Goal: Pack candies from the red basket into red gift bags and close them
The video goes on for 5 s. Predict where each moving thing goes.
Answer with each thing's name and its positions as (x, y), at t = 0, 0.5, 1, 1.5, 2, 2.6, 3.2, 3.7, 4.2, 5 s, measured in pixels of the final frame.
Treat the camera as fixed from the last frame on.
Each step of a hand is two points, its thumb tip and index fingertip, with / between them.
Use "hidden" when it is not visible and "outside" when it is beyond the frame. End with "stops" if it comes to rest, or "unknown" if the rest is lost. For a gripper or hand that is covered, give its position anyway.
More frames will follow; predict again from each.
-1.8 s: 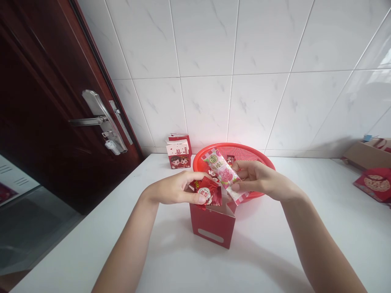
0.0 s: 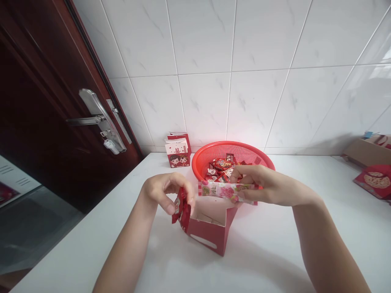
red gift bag with window: (209, 230) (207, 237) stops
pink candy packet: (226, 192) (225, 206) (217, 220) hidden hidden hidden hidden hidden hidden hidden
bunch of red candy packets: (182, 209) (191, 204) (195, 205) (199, 204) (204, 202) (203, 199) (199, 192) (204, 198) (196, 188) (199, 192)
left hand: (173, 216)/(185, 207) (184, 212)/(198, 201) (189, 215)/(205, 204) (195, 214)/(209, 203) (204, 209)/(212, 203) (204, 201)/(213, 196) (206, 200)/(212, 198) (208, 206)/(217, 200) (204, 196)/(207, 195) (207, 202)/(222, 184)
right hand: (240, 195)/(240, 190) (229, 201)/(228, 209) (234, 210)/(226, 225) (227, 207)/(225, 222) (215, 207)/(212, 201) (227, 199)/(207, 204) (223, 209)/(211, 219) (216, 195)/(220, 202) (217, 203)/(215, 210) (207, 194)/(202, 197)

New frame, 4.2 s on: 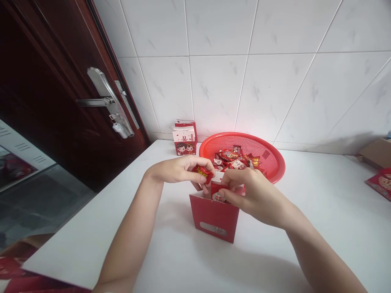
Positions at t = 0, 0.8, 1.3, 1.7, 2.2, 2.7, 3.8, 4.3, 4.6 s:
red gift bag with window: (214, 217) (214, 217) (214, 217) (214, 217) (214, 215) (213, 217) (220, 208) (213, 190) (213, 197)
bunch of red candy packets: (205, 174) (208, 178) (211, 181) (224, 189) (222, 196) hidden hidden hidden hidden
left hand: (213, 182)/(215, 181) (217, 188)/(232, 172) (218, 187)/(230, 163) (214, 195)/(231, 168) (212, 192)/(226, 174) (216, 188)/(224, 177) (209, 192)/(220, 174) (212, 147)/(211, 142) (208, 144)/(203, 147)
right hand: (225, 190)/(224, 196) (217, 180)/(211, 183) (218, 190)/(213, 192) (237, 179)/(224, 185) (233, 189)/(218, 202) (224, 193)/(209, 206) (236, 188)/(236, 188) (238, 155)/(232, 148) (244, 157)/(232, 152)

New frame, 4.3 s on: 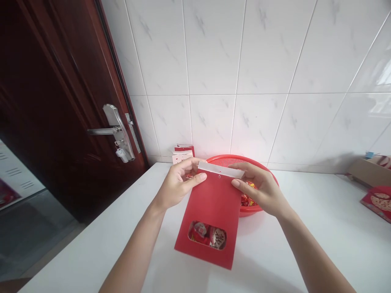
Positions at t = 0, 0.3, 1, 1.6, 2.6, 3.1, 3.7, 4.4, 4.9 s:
red gift bag with window: (211, 216) (211, 222) (217, 209) (222, 204) (329, 181) (353, 190) (390, 204) stops
gift bag with cartoon couple: (182, 157) (182, 157) (182, 157) (182, 157) hidden hidden hidden (183, 165) (174, 169)
left hand: (210, 174)/(209, 168) (206, 171)/(202, 174) (202, 174)/(201, 176) (208, 168)/(209, 171) (234, 192)/(234, 195) (231, 193)/(231, 201) (231, 195)/(231, 205) (179, 152)/(179, 148) (163, 151)/(158, 158)
right hand: (233, 180)/(228, 173) (237, 182)/(227, 178) (234, 180)/(231, 177) (239, 173)/(236, 162) (364, 173)/(366, 180) unknown

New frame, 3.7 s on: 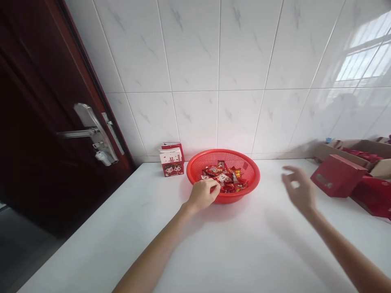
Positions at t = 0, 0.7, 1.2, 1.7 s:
gift bag with cartoon couple: hidden (172, 163) (162, 168) (219, 212)
left hand: (218, 185)/(219, 194) (167, 150)/(166, 146) (149, 150)/(145, 157) (213, 191)/(210, 197)
right hand: (285, 175)/(283, 174) (203, 268)/(201, 272) (207, 262)/(202, 267) (228, 220)/(233, 227)

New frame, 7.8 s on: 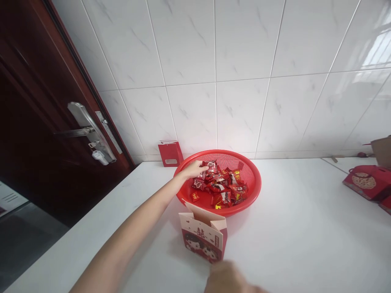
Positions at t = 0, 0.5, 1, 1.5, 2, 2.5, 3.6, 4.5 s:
left hand: (213, 168)/(206, 171) (220, 169)/(218, 172) (221, 176)/(220, 175) (215, 175)/(220, 167) (214, 161)/(216, 161) (214, 164)/(217, 159) (225, 199)/(227, 190) (218, 173)/(216, 166)
right hand: outside (222, 172)/(215, 163) (216, 178)/(216, 170) (222, 172)/(214, 161) (222, 167)/(213, 156) (223, 165)/(211, 153) (221, 166)/(210, 158) (224, 163)/(220, 151)

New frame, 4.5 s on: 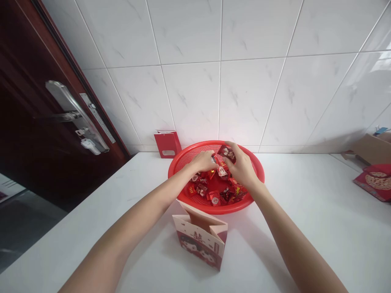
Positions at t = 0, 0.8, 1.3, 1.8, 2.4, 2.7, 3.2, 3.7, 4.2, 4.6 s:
handful of small wrapped candies: (225, 156) (236, 150) (236, 150) (235, 152) (234, 153) (233, 151) (236, 149) (236, 149) (238, 148) (239, 148)
left hand: (218, 168)/(216, 161) (229, 202)/(227, 196) (226, 176)/(223, 171) (229, 155)/(222, 157) (230, 149)/(222, 155) (225, 142)/(220, 154) (203, 170)/(201, 167) (212, 176)/(201, 170) (215, 177)/(210, 172) (215, 153)/(207, 155)
right hand: (225, 158)/(221, 144) (234, 144)/(232, 144) (233, 148)/(234, 149) (230, 154)/(231, 152) (227, 154)/(229, 153) (229, 152)/(231, 151) (233, 149)/(236, 150) (233, 150)/(235, 150) (236, 148)/(238, 149) (237, 147)/(239, 149)

